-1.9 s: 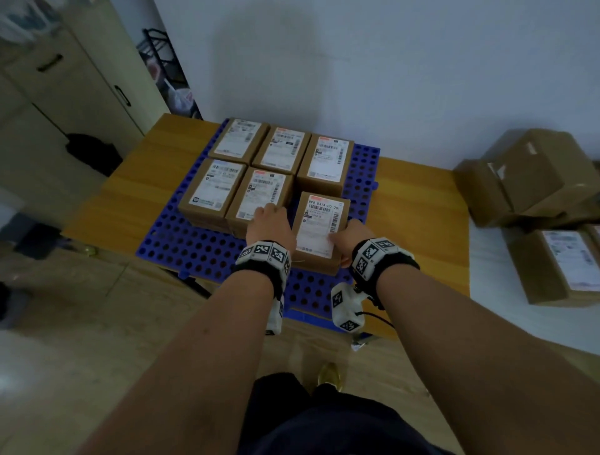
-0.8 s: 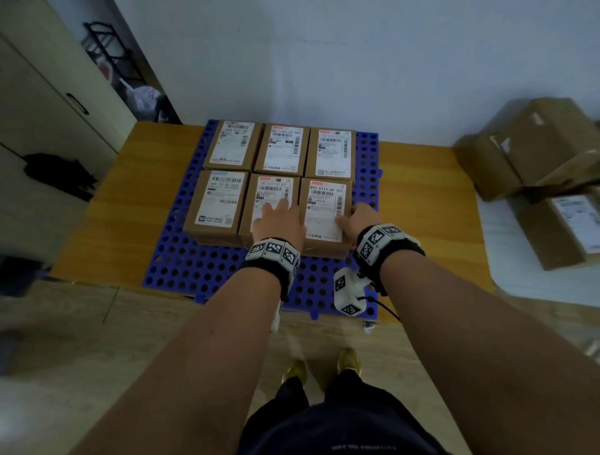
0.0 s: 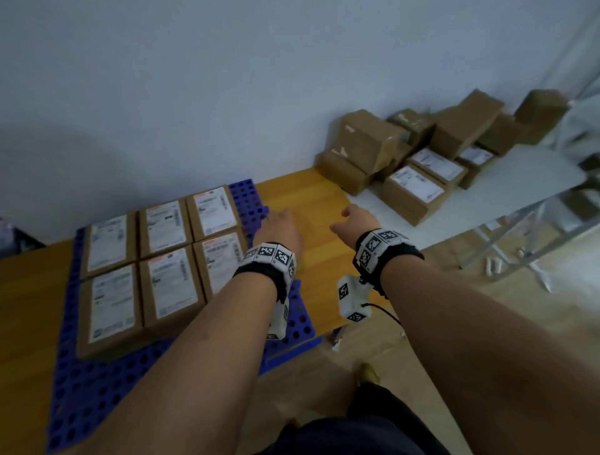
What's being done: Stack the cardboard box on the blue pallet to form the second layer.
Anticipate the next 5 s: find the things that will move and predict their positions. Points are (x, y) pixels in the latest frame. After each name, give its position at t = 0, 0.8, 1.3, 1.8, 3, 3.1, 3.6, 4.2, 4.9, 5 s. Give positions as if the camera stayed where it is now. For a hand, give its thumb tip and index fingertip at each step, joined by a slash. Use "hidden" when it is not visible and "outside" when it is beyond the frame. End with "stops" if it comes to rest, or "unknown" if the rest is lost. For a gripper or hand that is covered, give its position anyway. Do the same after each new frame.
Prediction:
cardboard box with white shipping label: (412, 192) (410, 189) (406, 204) (399, 199) (163, 197) (146, 196) (92, 209) (95, 221) stops
left hand: (296, 231)/(287, 211) (418, 197)/(407, 193) (407, 202)/(395, 203) (406, 204)/(393, 207) (134, 224)/(129, 228) (120, 223)/(116, 225) (54, 231)/(59, 227) (53, 232)/(69, 241) (64, 235)/(83, 260) (64, 236)/(78, 255)
right hand: (336, 224)/(346, 211) (443, 190)/(443, 189) (429, 195)/(434, 204) (418, 197)/(423, 198) (169, 208)/(193, 203) (155, 206)/(180, 201) (91, 215)/(121, 209) (84, 227)/(113, 218) (79, 229)/(111, 227) (80, 229)/(113, 229)

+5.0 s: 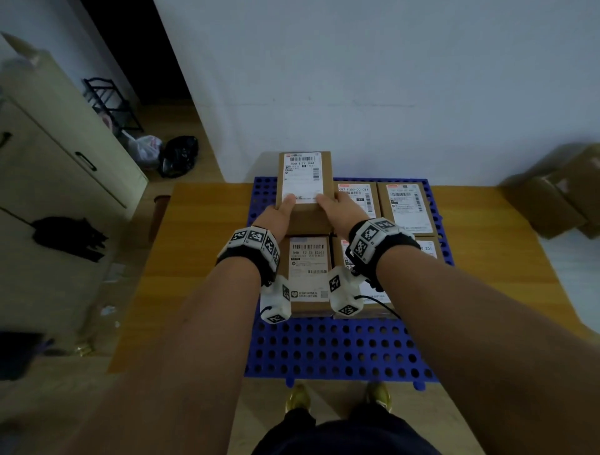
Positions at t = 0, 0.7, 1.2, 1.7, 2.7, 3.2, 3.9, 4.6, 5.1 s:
cardboard box with white shipping label: (581, 183) (581, 183) (581, 183) (581, 183) (575, 182) (516, 202) (511, 260) (462, 175) (378, 185)
left hand: (293, 193)/(282, 211) (423, 178)/(404, 158) outside/(596, 211) outside outside/(590, 186) (551, 239)/(535, 239) (553, 271)/(540, 282) (510, 194)/(488, 196) (388, 192)/(367, 185)
right hand: (314, 192)/(325, 198) (459, 218)/(462, 225) outside outside outside outside/(584, 206) (569, 266)/(559, 264) (523, 185)/(516, 178) (415, 193)/(415, 187)

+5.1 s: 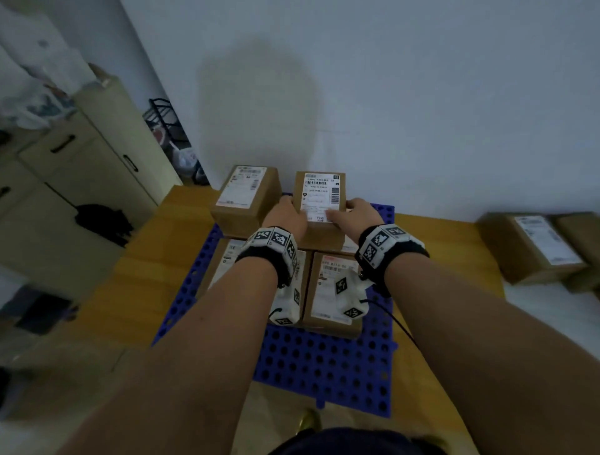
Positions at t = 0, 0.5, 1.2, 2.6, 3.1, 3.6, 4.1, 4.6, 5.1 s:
cardboard box with white shipping label: (320, 203) (313, 205) (296, 200) stops
cardboard box with white shipping label: (532, 246) (532, 246) (532, 246) (532, 246) (540, 239) (536, 246) (506, 253) (437, 198) (366, 198)
left hand: (302, 206)/(291, 199) (269, 198)/(267, 189) (264, 201)/(258, 200) (502, 237)/(488, 221) (537, 256)/(521, 245) (524, 264)/(509, 262) (494, 261)/(475, 262) (423, 208)/(406, 207) (346, 206)/(335, 204)
right hand: (329, 210)/(340, 207) (317, 214)/(331, 208) (294, 209)/(315, 206) (560, 258)/(562, 263) (585, 260)/(570, 257) (574, 262)/(566, 259) (531, 254)/(527, 267) (457, 205)/(459, 204) (377, 206)/(388, 198)

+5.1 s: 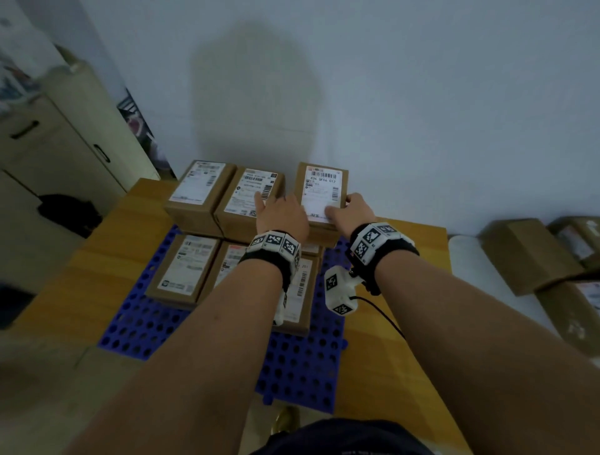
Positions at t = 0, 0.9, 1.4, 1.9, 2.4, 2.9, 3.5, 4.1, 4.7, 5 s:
cardboard box with white shipping label: (321, 198) (305, 206) (305, 205) (305, 206) (305, 206) (306, 205) (309, 214) stops
cardboard box with white shipping label: (577, 311) (577, 311) (577, 311) (577, 311) (577, 311) (577, 311) (577, 311) (577, 311) (556, 309) (541, 320)
left hand: (299, 205)/(290, 203) (265, 206)/(265, 201) (270, 206)/(266, 199) (240, 194)/(219, 175) (239, 198)/(219, 181) (241, 199)/(222, 187) (392, 216)/(386, 200) (592, 307)/(567, 295) outside/(598, 321) (597, 336)/(572, 326)
right hand: (329, 207)/(342, 200) (309, 216)/(326, 210) (307, 216)/(323, 209) (305, 212)/(329, 207) (302, 215)/(323, 210) (309, 211)/(330, 208) (446, 256)/(462, 247) outside outside outside

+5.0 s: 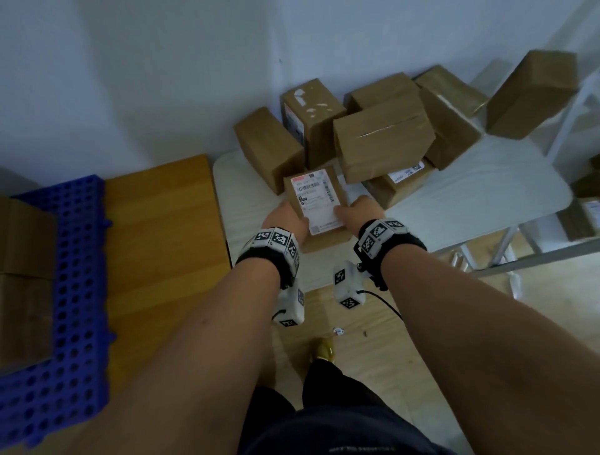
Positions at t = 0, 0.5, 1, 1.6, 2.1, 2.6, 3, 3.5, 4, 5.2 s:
cardboard box with white shipping label: (317, 204) (304, 218) (291, 231) (220, 236) (37, 281) outside outside outside outside outside
left hand: (305, 212)/(295, 209) (287, 236)/(276, 231) (277, 252)/(266, 246) (178, 275)/(175, 254) outside outside outside outside outside outside
right hand: (337, 208)/(349, 209) (310, 219)/(328, 222) (296, 230)/(310, 235) (206, 246)/(234, 248) outside/(51, 307) outside outside outside outside outside

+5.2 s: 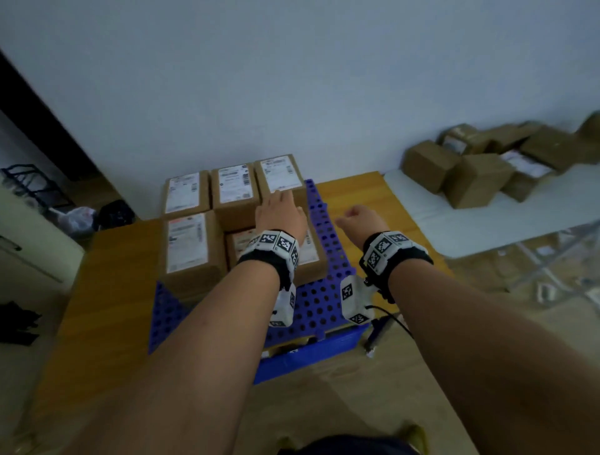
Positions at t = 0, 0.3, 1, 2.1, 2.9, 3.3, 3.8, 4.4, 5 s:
taped cardboard box with white label: (478, 179) (478, 179) (478, 179) (486, 202) (477, 209) (452, 189) (355, 209) (275, 229) (255, 233)
left hand: (295, 203)/(285, 189) (413, 199)/(400, 188) (493, 170)/(480, 164) (502, 192)/(487, 196) (500, 210)/(485, 217) (480, 199)/(461, 203) (377, 231)/(349, 230) (273, 250)/(253, 248) (223, 241)/(213, 231)
right hand: (336, 220)/(341, 221) (454, 211)/(458, 203) (530, 178)/(534, 173) (528, 205)/(522, 198) (513, 205)/(512, 203) (492, 193)/(487, 187) (393, 225)/(392, 212) (299, 240)/(305, 225) (265, 237)/(280, 228)

